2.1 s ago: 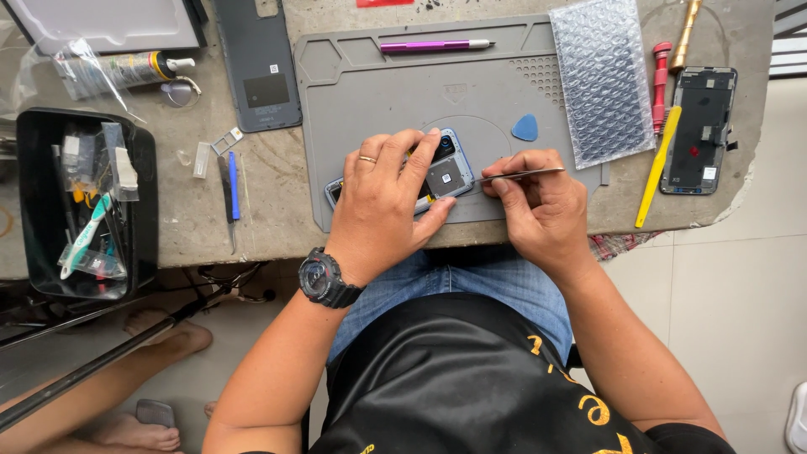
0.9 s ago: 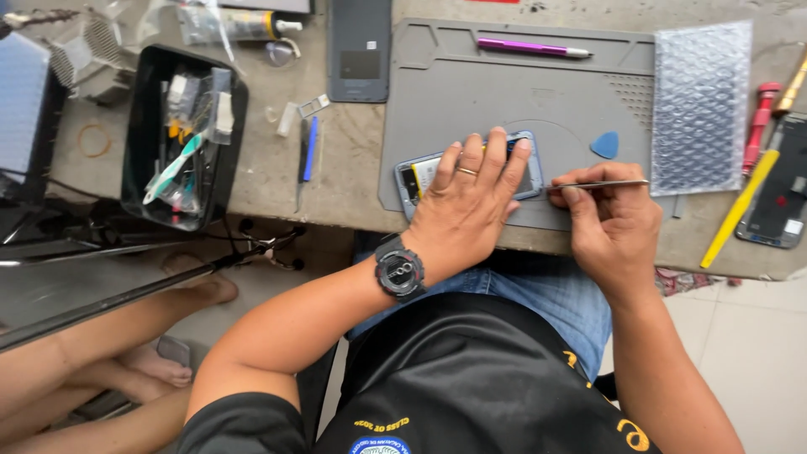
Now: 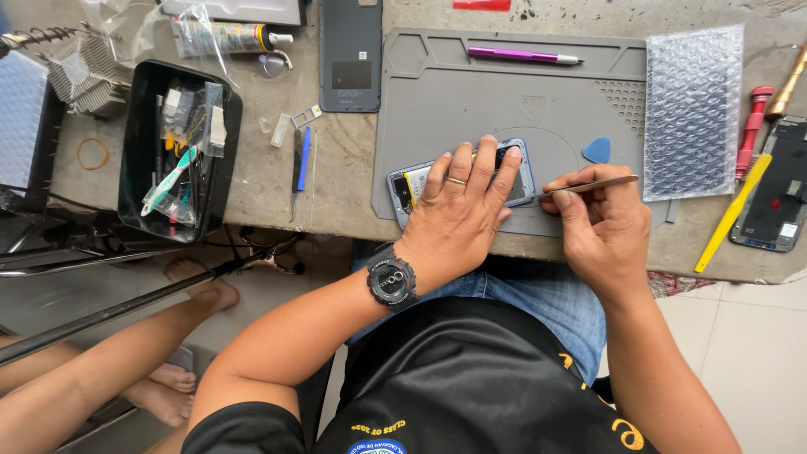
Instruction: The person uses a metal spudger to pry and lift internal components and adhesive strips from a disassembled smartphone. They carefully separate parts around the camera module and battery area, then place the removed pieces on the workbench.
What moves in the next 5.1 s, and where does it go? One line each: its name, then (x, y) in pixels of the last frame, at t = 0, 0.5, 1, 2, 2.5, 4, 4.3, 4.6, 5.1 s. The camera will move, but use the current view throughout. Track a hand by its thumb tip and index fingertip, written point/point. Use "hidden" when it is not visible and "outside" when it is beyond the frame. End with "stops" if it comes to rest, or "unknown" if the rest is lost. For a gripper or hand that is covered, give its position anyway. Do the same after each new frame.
metal tweezers: (588, 185) (586, 182) (580, 186) (583, 192) (617, 190) (576, 200) (578, 205) (571, 213) (556, 196)
opened blue smartphone: (460, 183) (462, 181) (462, 183) (463, 190) (463, 190) (463, 190) (463, 190) (473, 178) (475, 172)
left hand: (505, 208)/(514, 153) (506, 209)/(513, 152) (503, 207)/(512, 151) (533, 189)/(527, 191) (532, 176)/(530, 187) (548, 174)/(556, 184) (531, 161)/(527, 174) (519, 192)/(530, 155) (519, 199)/(534, 150)
right hand: (560, 190)/(576, 183) (557, 189)/(570, 181) (555, 193)/(565, 183) (558, 191)/(569, 185) (592, 185)/(604, 180) (574, 211)/(588, 196) (570, 202)/(572, 188) (569, 208)/(560, 195) (565, 200)/(555, 202)

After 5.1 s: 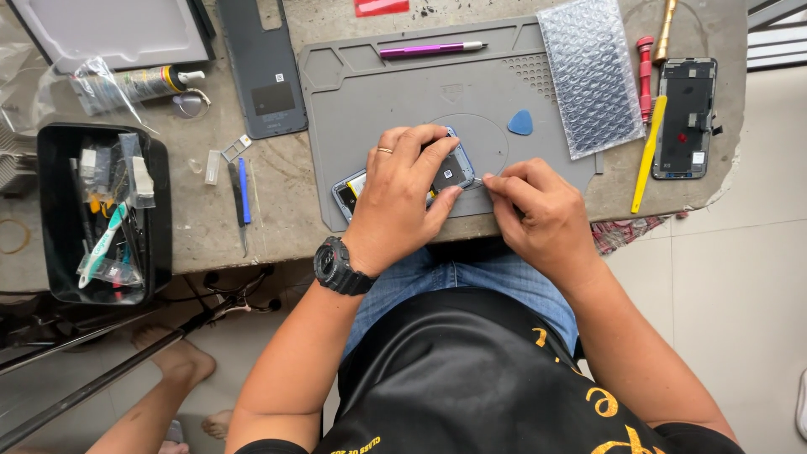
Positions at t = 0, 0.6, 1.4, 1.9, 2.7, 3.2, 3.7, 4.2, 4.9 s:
metal tweezers: (485, 180) (482, 178) (503, 191) (513, 178) (505, 185) (539, 175) (507, 209) (508, 206) (510, 201)
left hand: (454, 191)/(454, 143) (455, 190)/(456, 144) (501, 174)/(492, 180) (444, 49)/(437, 3) (459, 185)/(454, 122) (458, 187)/(444, 116) (458, 187)/(438, 114) stops
right hand: (494, 183)/(486, 186) (494, 180)/(483, 181) (509, 185)/(495, 181) (508, 177)/(499, 167) (514, 181)/(491, 169) (504, 180)/(511, 164) (484, 183)/(489, 195) (485, 183)/(491, 197) (483, 180)/(491, 189)

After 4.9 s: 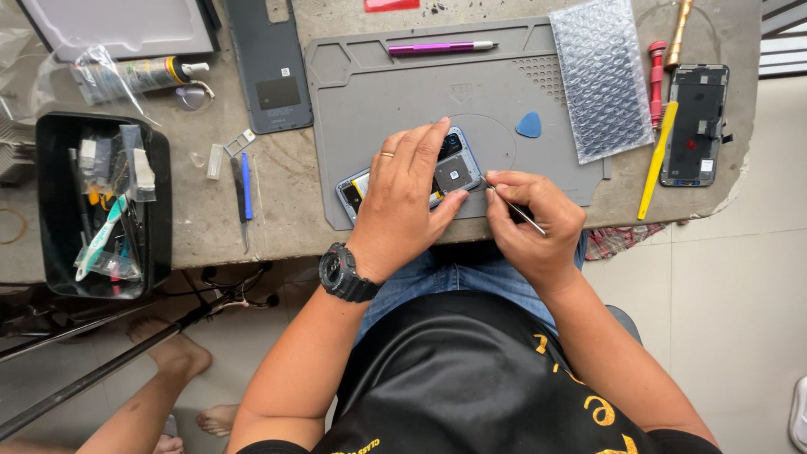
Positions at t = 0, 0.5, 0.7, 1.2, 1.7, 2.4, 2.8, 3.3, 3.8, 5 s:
metal tweezers: (516, 208) (515, 206) (514, 207) (524, 196) (533, 204) (515, 147) (503, 148) (484, 180) (474, 179) (474, 178)
opened blue smartphone: (409, 174) (408, 174) (408, 174) (408, 174) (410, 181) (410, 181) (406, 184) (407, 199) stops
left hand: (459, 195)/(446, 124) (460, 196)/(445, 124) (459, 195)/(446, 123) (458, 195)/(445, 123) (484, 198)/(486, 182) (449, 81)/(432, 33) (428, 226)/(414, 151) (411, 235)/(433, 171) (444, 222)/(433, 173) (448, 221)/(436, 172)
right hand: (489, 186)/(497, 195) (487, 187)/(497, 192) (486, 188)/(496, 194) (491, 181)/(503, 185) (489, 195)/(506, 193) (528, 155)/(516, 134) (499, 147)/(493, 136) (497, 177)/(486, 177) (486, 180)/(474, 178) (482, 179)/(476, 179)

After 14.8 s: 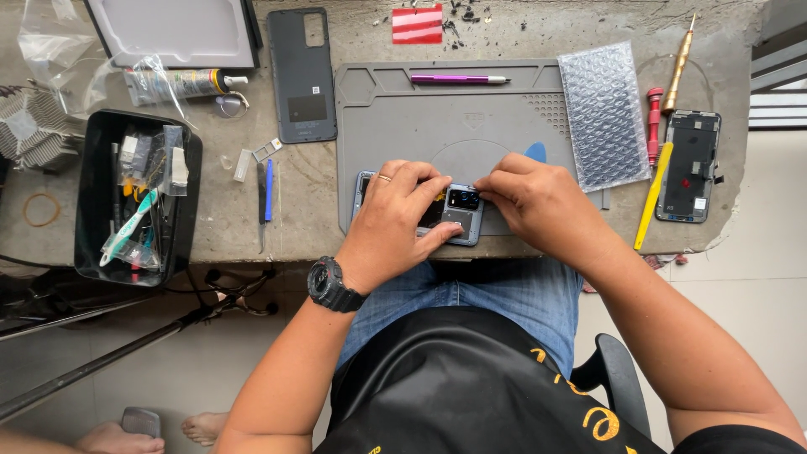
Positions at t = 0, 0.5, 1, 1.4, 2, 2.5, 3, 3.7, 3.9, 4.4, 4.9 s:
metal tweezers: hidden hidden (487, 177) (504, 171) (541, 154) (528, 167) (493, 183) (482, 192) (480, 191) (489, 185) (490, 159)
left hand: (456, 226)/(446, 183) (452, 227)/(444, 183) (453, 223)/(449, 172) (496, 173)/(490, 175) (488, 95)/(455, 124) (492, 81)/(487, 24) (444, 209)/(437, 159) (448, 235)/(437, 168) (448, 235)/(438, 168) (451, 235)/(438, 171) (480, 147)/(476, 156)
right hand: (483, 189)/(483, 192) (478, 182)/(477, 189) (490, 175)/(482, 175) (509, 174)/(499, 169) (553, 150)/(536, 149) (535, 163)/(522, 158) (498, 184)/(490, 180) (489, 187)/(484, 188) (490, 186)/(484, 190) (498, 178)/(489, 184) (503, 155)/(485, 154)

